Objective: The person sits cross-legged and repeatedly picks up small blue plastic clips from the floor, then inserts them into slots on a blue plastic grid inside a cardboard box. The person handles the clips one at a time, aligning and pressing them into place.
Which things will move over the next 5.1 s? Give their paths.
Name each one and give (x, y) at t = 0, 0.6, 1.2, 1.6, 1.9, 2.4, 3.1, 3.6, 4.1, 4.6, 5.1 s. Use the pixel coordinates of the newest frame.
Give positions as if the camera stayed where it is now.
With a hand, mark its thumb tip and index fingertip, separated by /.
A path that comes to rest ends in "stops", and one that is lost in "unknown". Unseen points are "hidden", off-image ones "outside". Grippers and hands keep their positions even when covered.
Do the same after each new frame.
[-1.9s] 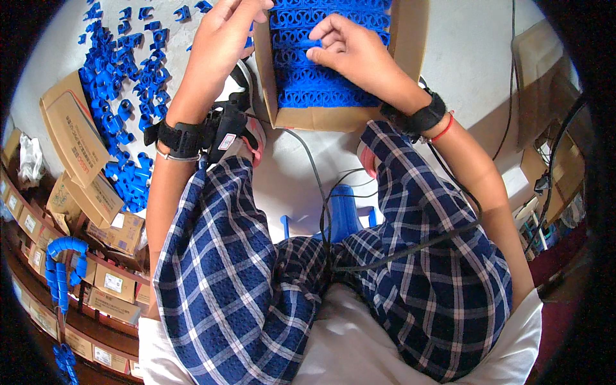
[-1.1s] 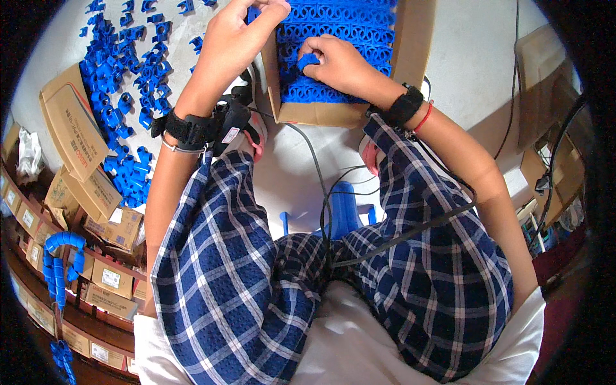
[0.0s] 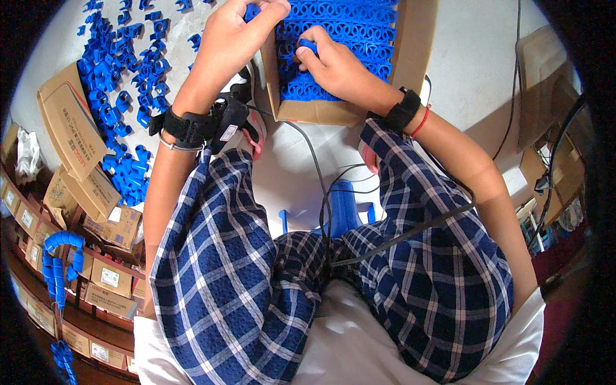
blue plastic clip: (306, 47) (288, 61) (286, 65) hidden hidden hidden hidden hidden hidden hidden hidden
blue plastic clip: (251, 13) (251, 12) (251, 13) (248, 16) (265, 20) outside (297, 15) (300, 13) (306, 20) (305, 35) (303, 71)
blue plastic clip: hidden hidden hidden (248, 40) (260, 48) (264, 40) hidden hidden hidden hidden hidden
left hand: (275, 7)/(277, 7) (275, 7)/(278, 7) (282, 7)/(283, 8) outside outside outside/(291, 0) (284, 10)/(283, 21) (304, 21)/outside (303, 16)/(298, 0) (292, 23)/(289, 11) (288, 20)/(284, 11)
right hand: (297, 52)/(300, 51) (282, 68)/(289, 58) (293, 70)/(285, 59) (304, 3)/outside (280, 20)/outside (296, 14)/outside (304, 24)/outside (319, 10)/outside (314, 29)/(312, 19) (306, 41)/(304, 32) (306, 76)/(310, 71)

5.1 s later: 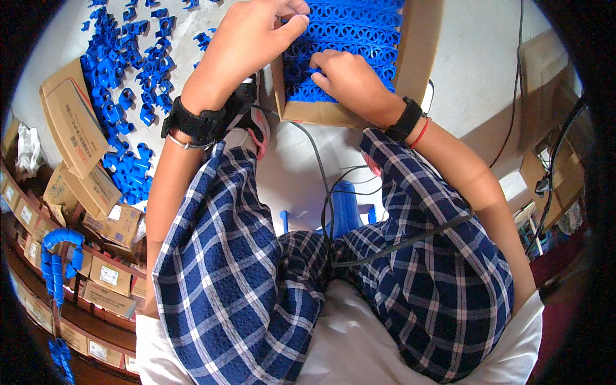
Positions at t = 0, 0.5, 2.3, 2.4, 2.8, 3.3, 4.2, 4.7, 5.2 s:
blue plastic clip: hidden hidden hidden hidden (306, 47) (320, 56) hidden hidden hidden
left hand: (303, 21)/(298, 12) (305, 21)/(300, 14) (306, 17)/(299, 21) (309, 13)/(306, 16) outside (325, 0)/(350, 16) (308, 66)/(309, 65) (312, 70)/(312, 72) (308, 68)/(310, 67)
right hand: (316, 77)/(320, 72) (317, 76)/(317, 74) (317, 52)/(310, 44) (321, 48)/(315, 39) (320, 62)/(312, 36) (338, 60)/(330, 47) (330, 80)/(330, 77) (327, 78)/(328, 76) (330, 67)/(325, 63)

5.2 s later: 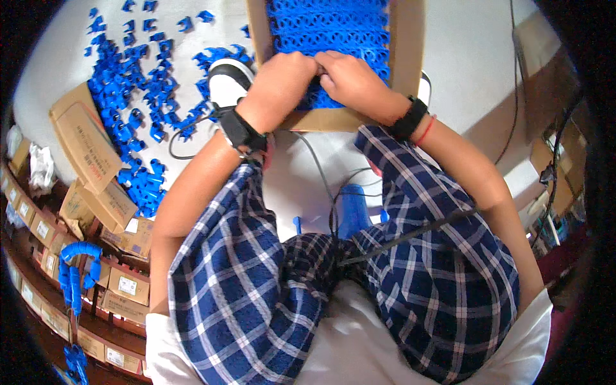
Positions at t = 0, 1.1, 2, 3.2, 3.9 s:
cardboard box packed with blue clips: (333, 51) (331, 33) outside (343, 8) (337, 3)
handful of blue clips: hidden (196, 30) (196, 30) outside outside
left hand: (302, 74)/(306, 73) (236, 70)/(228, 36) (247, 54)/(224, 15) (256, 42)/(252, 19) (229, 19)/(227, 10)
right hand: (325, 71)/(320, 67) outside outside outside outside

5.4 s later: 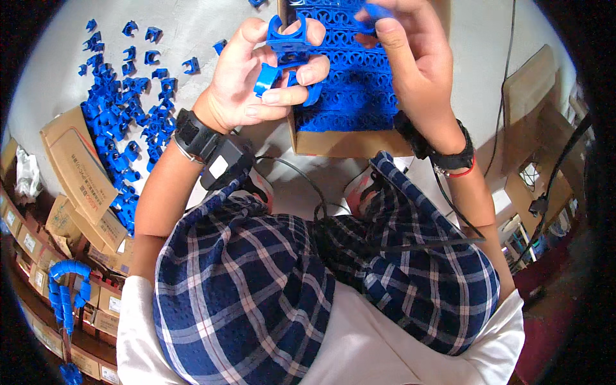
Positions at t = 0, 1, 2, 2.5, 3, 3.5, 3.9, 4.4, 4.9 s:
handful of blue clips: (285, 77) (259, 58) (265, 63) stops
blue plastic clip: (375, 17) (358, 101) (355, 105) (355, 107) (356, 97) (354, 101) (354, 102) (352, 101) (344, 101)
blue plastic clip: (288, 37) (260, 30) (265, 34) stops
left hand: (256, 15)/(311, 34) (221, 20)/(269, 27) (230, 22)/(275, 34) stops
right hand: (375, 29)/(368, 14) (364, 109)/(364, 101) (357, 114)/(360, 109) (355, 111)/(360, 107) (353, 106)/(355, 90) (355, 103)/(356, 95) (354, 108)/(356, 98) (350, 106)/(354, 98) (344, 108)/(339, 94)

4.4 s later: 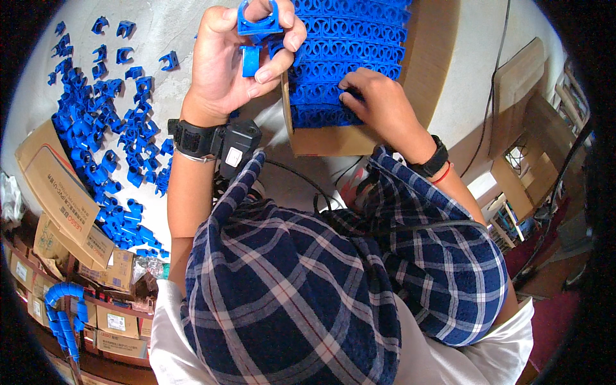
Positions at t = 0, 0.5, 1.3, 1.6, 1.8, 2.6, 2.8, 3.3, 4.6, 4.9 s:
handful of blue clips: (259, 56) (260, 55) (279, 74) (306, 85) (314, 93) hidden hidden hidden hidden (350, 90)
blue plastic clip: (259, 21) (261, 21) (303, 39) (342, 48) (361, 48) (366, 93) (359, 93) (353, 99) (360, 101) hidden
left hand: (218, 6)/(268, 21) (221, 5)/(271, 22) (270, 7)/(313, 46) (331, 25)/(349, 55) (351, 39)/(357, 60) (339, 82)/(331, 79) (330, 97)/(327, 91) (317, 110)/(340, 95) (328, 115)/(343, 100) (365, 109)/(369, 85)
right hand: (344, 98)/(349, 89) (338, 100)/(334, 85) (358, 70)/(361, 35) (343, 74)/(348, 33) (361, 69)/(369, 45) (377, 105)/(375, 102) (370, 106)/(368, 104) (363, 111)/(361, 106) (365, 108)/(368, 100) (378, 106)/(383, 90)

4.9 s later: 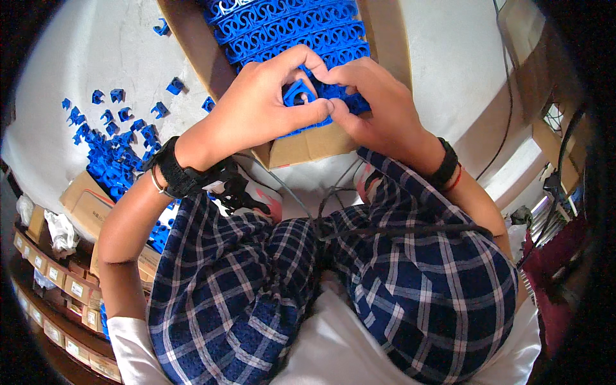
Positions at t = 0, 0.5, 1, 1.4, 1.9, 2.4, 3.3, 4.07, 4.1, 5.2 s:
handful of blue clips: (298, 93) (309, 109) (309, 104) (294, 90) hidden hidden hidden (313, 95) (312, 86) hidden
blue plastic clip: hidden hidden hidden (333, 74) (360, 65) (349, 81) (349, 88) hidden hidden hidden
left hand: (321, 108)/(319, 80) (336, 143)/(335, 95) (331, 142)/(335, 92) (332, 99)/(322, 72) (356, 60)/(336, 56) (318, 107)/(328, 91) (310, 124)/(333, 105) (347, 52)/(344, 78) (339, 37)/(343, 65) (347, 32)/(345, 45)
right hand: (335, 100)/(327, 83) (330, 118)/(320, 106) (332, 110)/(326, 109) (352, 76)/(335, 72) (353, 74)/(355, 53) (363, 94)/(358, 85) (362, 94)/(356, 86) (359, 76)/(362, 60) (356, 73)/(356, 57) (358, 68)/(366, 44)

